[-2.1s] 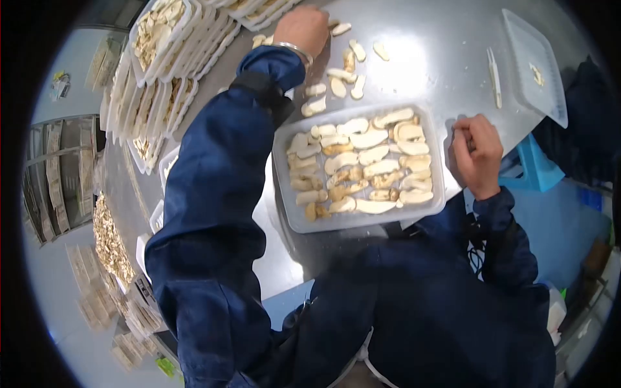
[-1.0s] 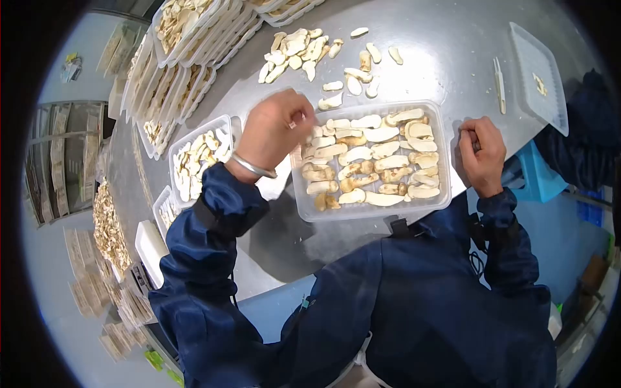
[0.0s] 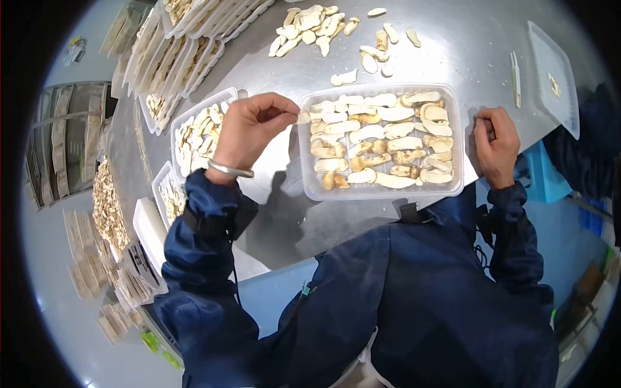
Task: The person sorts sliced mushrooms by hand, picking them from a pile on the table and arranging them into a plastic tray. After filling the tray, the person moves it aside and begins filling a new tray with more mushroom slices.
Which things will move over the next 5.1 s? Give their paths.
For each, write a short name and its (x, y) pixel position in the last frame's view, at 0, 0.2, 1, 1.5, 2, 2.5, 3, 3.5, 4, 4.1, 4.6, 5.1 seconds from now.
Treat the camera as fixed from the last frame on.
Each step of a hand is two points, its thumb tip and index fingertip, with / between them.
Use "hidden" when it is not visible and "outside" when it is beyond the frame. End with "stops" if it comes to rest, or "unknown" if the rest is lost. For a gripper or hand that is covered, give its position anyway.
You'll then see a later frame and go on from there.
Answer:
small pale mushroom slice: (305, 117) (312, 125) (324, 110) stops
pale mushroom slice with flared cap: (344, 78) (344, 78) (344, 77) (346, 72) (401, 114) (414, 142) stops
narrow cream mushroom slice: (375, 52) (375, 52) (375, 52) (375, 52) (375, 52) (375, 52) (376, 54) (382, 57) (420, 128) (418, 128) (410, 130) (410, 130)
oval white mushroom slice: (369, 63) (369, 63) (369, 63) (369, 63) (369, 63) (369, 63) (369, 63) (369, 63) (369, 63) (369, 63) (367, 67) (382, 123)
left hand: (292, 116)/(294, 111) (297, 125)/(300, 118) (334, 81)/(332, 72) (337, 77)/(330, 69) (391, 121)/(404, 107) (413, 148)/(419, 128) (369, 52)/(368, 43) (371, 60)/(369, 55) (407, 142)/(409, 136) (406, 129)/(410, 122) (356, 60)/(368, 57) (370, 120)/(376, 115)

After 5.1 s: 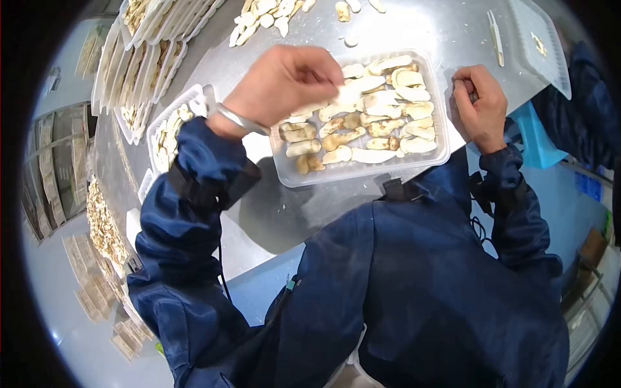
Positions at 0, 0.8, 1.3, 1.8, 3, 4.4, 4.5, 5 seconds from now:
oval white mushroom slice: (347, 94) (385, 130) stops
slim curved mushroom slice: (351, 37) (351, 37) (359, 32) (361, 29) (384, 111) stops
brown-tinged mushroom slice: (343, 12) (343, 12) hidden hidden (343, 7) (338, 107) stops
left hand: (334, 93)/(340, 86) (340, 27)/(331, 25) (355, 34)/(342, 26) (352, 33)/(346, 29) (345, 16)/(329, 14) (316, 122)/(311, 120) (318, 121)/(311, 118) (349, 4)/outside

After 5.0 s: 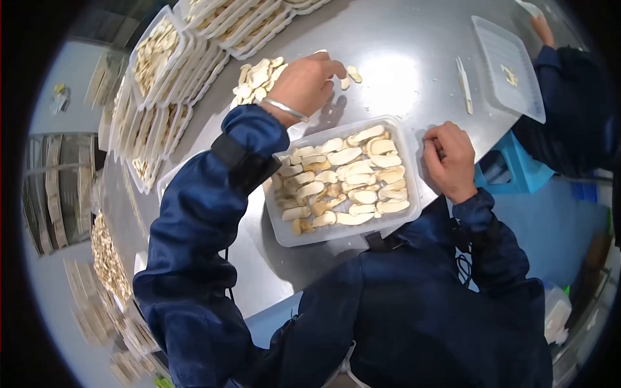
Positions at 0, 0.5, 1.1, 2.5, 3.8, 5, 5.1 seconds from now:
oblong white mushroom slice: (344, 81) (342, 83) (318, 166) (328, 173) stops
tapered cream mushroom slice: (354, 74) (354, 74) (354, 74) (353, 81) (362, 208) stops
thin oblong mushroom slice: (321, 51) hidden hidden hidden (321, 52) (333, 197) (333, 197)
left hand: (328, 80)/(340, 74) (337, 80)/(334, 76) (311, 163)/(319, 159) (343, 82)/(340, 77) (316, 53)/(313, 52) (295, 150)/(293, 144) (273, 97)/(275, 95)

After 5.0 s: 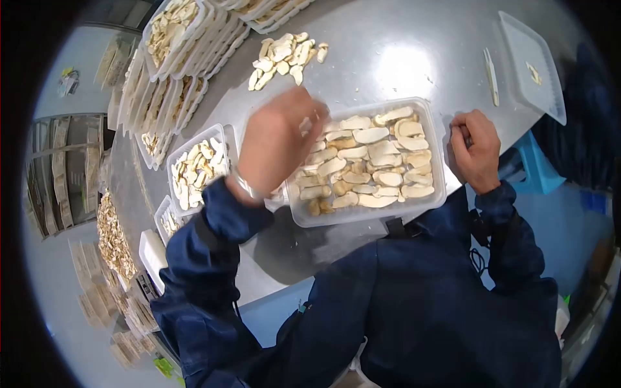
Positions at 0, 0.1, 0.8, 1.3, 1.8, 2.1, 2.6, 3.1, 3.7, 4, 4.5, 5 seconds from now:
brown-capped mushroom slice: (322, 52) (322, 52) (341, 58) (352, 203) (351, 197) (353, 199) (344, 202) stops
short cream mushroom slice: (297, 75) (297, 75) (297, 75) (297, 75) (297, 75) (297, 75) (297, 75) (301, 82) (314, 193) stops
leaf-shaped mushroom slice: hidden hidden hidden hidden hidden hidden hidden hidden hidden (257, 85) (268, 77) (299, 185)
left hand: (322, 124)/(321, 116) (299, 69)/(300, 68) (333, 62)/(321, 59) (346, 206)/(348, 201) (342, 201)/(343, 196) (349, 200)/(351, 195) (298, 118)/(300, 109) (295, 78)/(294, 71) (300, 188)/(304, 183) (261, 133)/(263, 123) (265, 85)/(256, 81) (285, 183)/(288, 179)

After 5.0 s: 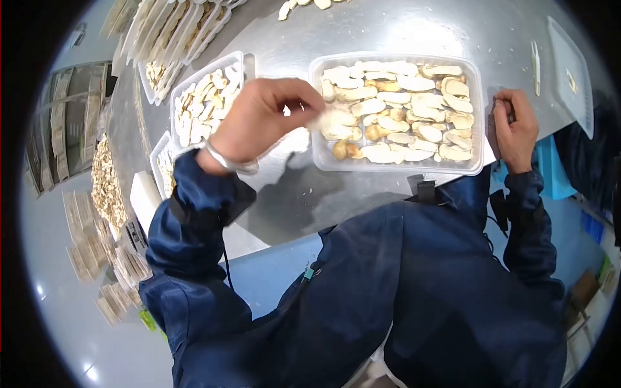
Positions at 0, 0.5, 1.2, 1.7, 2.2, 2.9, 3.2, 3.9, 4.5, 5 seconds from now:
leaf-shaped mushroom slice: (332, 119) (344, 146) (340, 146) (340, 146) (340, 146) (346, 146) (347, 142) (342, 140) (347, 139) (347, 135)
slender white mushroom slice: (285, 11) (285, 11) (285, 11) (366, 136) (372, 136) stops
left hand: (314, 116)/(319, 111) (325, 139)/(329, 134) (281, 17)/(277, 17) (357, 130)/(365, 126) (316, 139)/(315, 133) (328, 154)/(329, 143) (327, 151)/(330, 143) (322, 139)/(320, 137) (329, 140)/(324, 139) (276, 69)/(276, 59)

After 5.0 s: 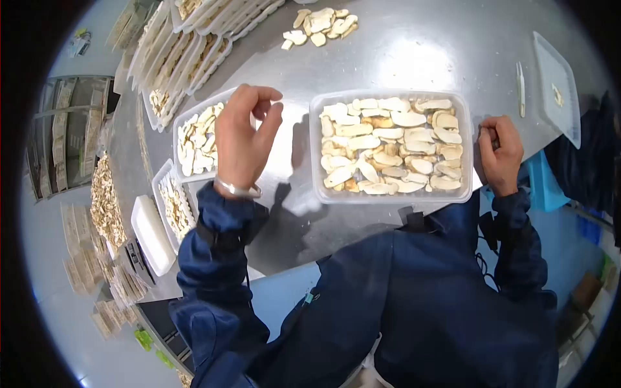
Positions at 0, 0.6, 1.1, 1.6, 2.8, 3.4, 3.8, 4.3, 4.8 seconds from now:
broad white mushroom slice: (295, 37) (297, 39) (354, 180) (357, 186) stops
long cream mushroom slice: hidden hidden (294, 48) (294, 48) (363, 128) (424, 186) (415, 184) stops
left hand: (278, 110)/(277, 100) (288, 44)/(290, 33) (339, 172)/(348, 165) (308, 126)/(310, 119) (346, 122)/(351, 114) (413, 182)/(417, 177) (305, 166)/(307, 156) (307, 223)/(307, 216) (309, 225)/(310, 219)
right hand: (486, 129)/(486, 127) (486, 129)/(486, 128) (484, 129)/(484, 126) (486, 129)/(486, 127) (484, 131)/(485, 128) (486, 131)/(488, 129) (488, 135)/(490, 132) (486, 161)/(483, 149) (446, 197)/(433, 181)

